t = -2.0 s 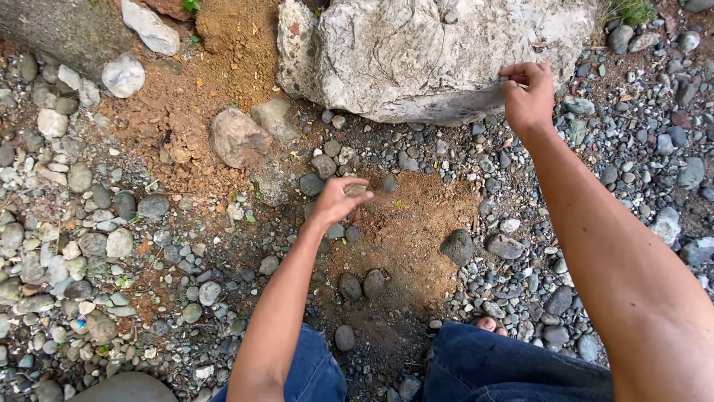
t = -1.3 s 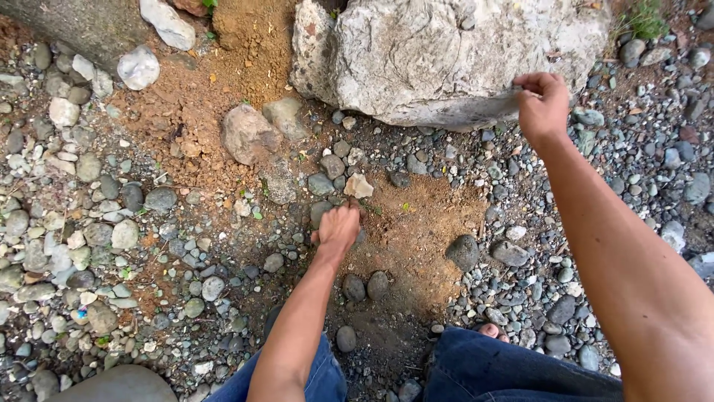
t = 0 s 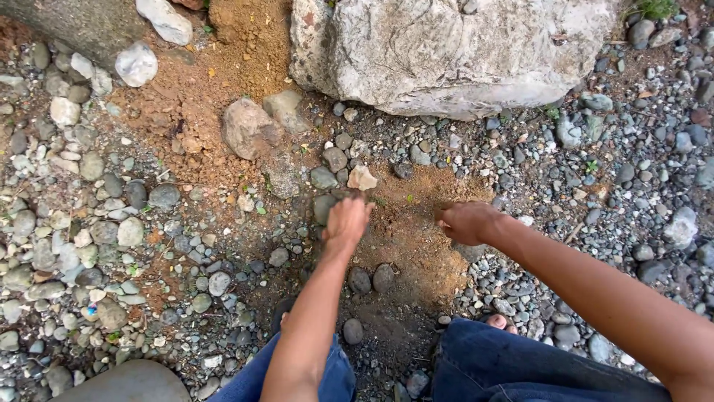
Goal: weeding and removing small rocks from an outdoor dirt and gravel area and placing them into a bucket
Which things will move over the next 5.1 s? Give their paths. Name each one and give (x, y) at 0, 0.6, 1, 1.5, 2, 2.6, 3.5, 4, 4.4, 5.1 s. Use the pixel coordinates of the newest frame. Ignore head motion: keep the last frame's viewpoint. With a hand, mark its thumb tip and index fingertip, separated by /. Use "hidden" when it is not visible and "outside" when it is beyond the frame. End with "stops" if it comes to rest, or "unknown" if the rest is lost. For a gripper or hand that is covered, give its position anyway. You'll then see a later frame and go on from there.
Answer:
bunch of weeds with a reddish dry leaf: hidden (342, 183) (341, 194) (345, 194) (348, 194) (348, 196) (348, 183) (347, 176) (340, 185) (194, 67)
left hand: (365, 205)/(358, 207) (344, 183)/(345, 181) (339, 197)/(340, 189) (356, 207)/(358, 198) (348, 193)/(351, 192) (348, 196)/(346, 188) (356, 209)/(355, 190) (336, 158)/(341, 160) (325, 161)/(331, 163) outside/(188, 10)
right hand: (440, 228)/(442, 224) (381, 199)/(370, 191) (389, 191)/(382, 188) (395, 193)/(386, 187) (387, 199)/(376, 198) (391, 202)/(376, 190) (398, 198)/(385, 185) (357, 162)/(356, 165) (339, 181)/(336, 177) (293, 93)/(306, 102)

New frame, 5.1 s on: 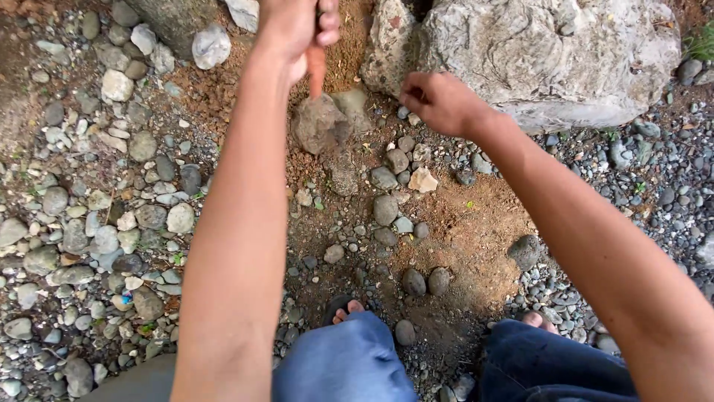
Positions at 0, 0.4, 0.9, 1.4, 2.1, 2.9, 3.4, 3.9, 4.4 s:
bunch of weeds with a reddish dry leaf: (317, 56) (272, 201) (284, 203) (293, 204) (294, 193) (295, 179) (316, 184) (287, 195) hidden
left hand: outside (287, 154)/(288, 164) (306, 225)/(311, 218) (292, 193)/(297, 193) (292, 191)/(294, 184) (302, 170)/(306, 169) (328, 173)/(327, 169) (290, 187)/(286, 185) (293, 186)/(291, 190)
right hand: (404, 92)/(410, 102) (406, 105)/(415, 114) (378, 165)/(378, 164) (372, 151)/(382, 155) (395, 153)/(392, 147) (393, 148)/(389, 145) (365, 156)/(365, 146) (385, 160)/(379, 153) (391, 146)/(381, 146)

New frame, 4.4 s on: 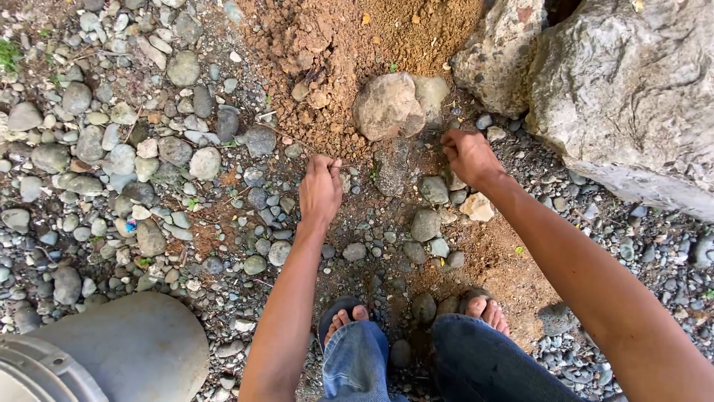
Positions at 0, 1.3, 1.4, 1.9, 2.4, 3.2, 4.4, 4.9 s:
bunch of weeds with a reddish dry leaf: hidden (385, 189) (395, 193) (392, 208) hidden hidden outside (372, 34)
left hand: (337, 164)/(333, 167) (379, 162)/(384, 166) (380, 162)/(386, 164) (381, 160)/(390, 172) (318, 175)/(326, 161) (270, 83)/(269, 126) outside outside
right hand: (458, 157)/(446, 151) (404, 158)/(402, 156) (397, 165)/(389, 161) (394, 190)/(387, 180) (393, 151)/(394, 149) (352, 76)/(357, 73) outside outside

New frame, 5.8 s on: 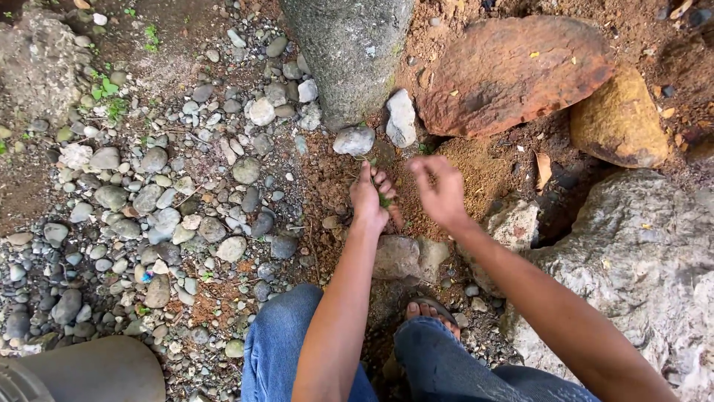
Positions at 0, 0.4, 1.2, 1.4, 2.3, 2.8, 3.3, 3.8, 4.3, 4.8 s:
bunch of weeds with a reddish dry leaf: (387, 204) (384, 213) (387, 218) (385, 218) (404, 225) (405, 223) (404, 217) (396, 218) (395, 213) (333, 201)
left hand: (364, 163)/(377, 172) (373, 164)/(377, 181) (387, 176)/(389, 193) (383, 175)/(385, 191) (414, 186)/(416, 202) (413, 179)/(415, 196) (409, 172)/(411, 190) (402, 170)/(407, 188) (388, 171)/(397, 180) (290, 164)/(308, 172)
right hand: (417, 162)/(408, 164) (428, 158)/(431, 148) (456, 209)/(465, 192) (459, 213)/(463, 180) (434, 156)/(435, 156) (431, 152)/(432, 151) (427, 151)/(428, 145) (428, 161)/(431, 149) (417, 151)/(417, 146) (309, 195)/(297, 190)

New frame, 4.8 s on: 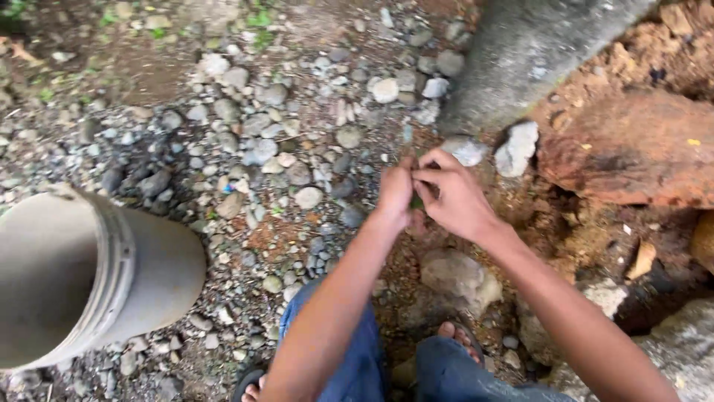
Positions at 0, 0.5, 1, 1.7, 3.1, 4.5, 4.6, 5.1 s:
bunch of weeds with a reddish dry leaf: (416, 203) (44, 169) (114, 265) stops
left hand: (410, 154)/(422, 168) outside outside/(27, 253) (249, 202)/(253, 196) (276, 190)/(277, 194) (291, 185)/(290, 182) (283, 188)/(282, 182) (282, 194)/(284, 187)
right hand: (425, 189)/(415, 179) (168, 201)/(157, 200) (49, 241)/(57, 236) (307, 179)/(309, 176) (347, 183)/(350, 184) (345, 184)/(351, 186) (344, 184)/(350, 188) (325, 192)/(326, 194)

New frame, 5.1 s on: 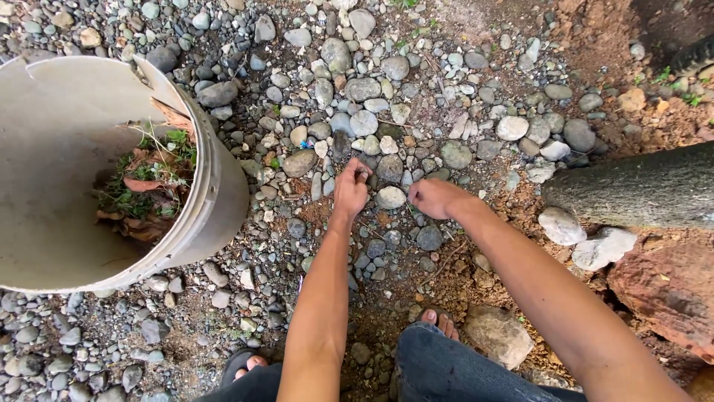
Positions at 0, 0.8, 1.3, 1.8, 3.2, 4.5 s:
left hand: (360, 178)/(366, 172) (360, 180)/(347, 167) (349, 175)/(349, 173) (366, 167)/(367, 165) (364, 192)/(368, 186) (137, 130)/(133, 122)
right hand: (417, 204)/(412, 204) (439, 205)/(441, 190) (448, 204)/(445, 189) (453, 209)/(450, 199) (427, 221)/(417, 201) (254, 118)/(252, 114)

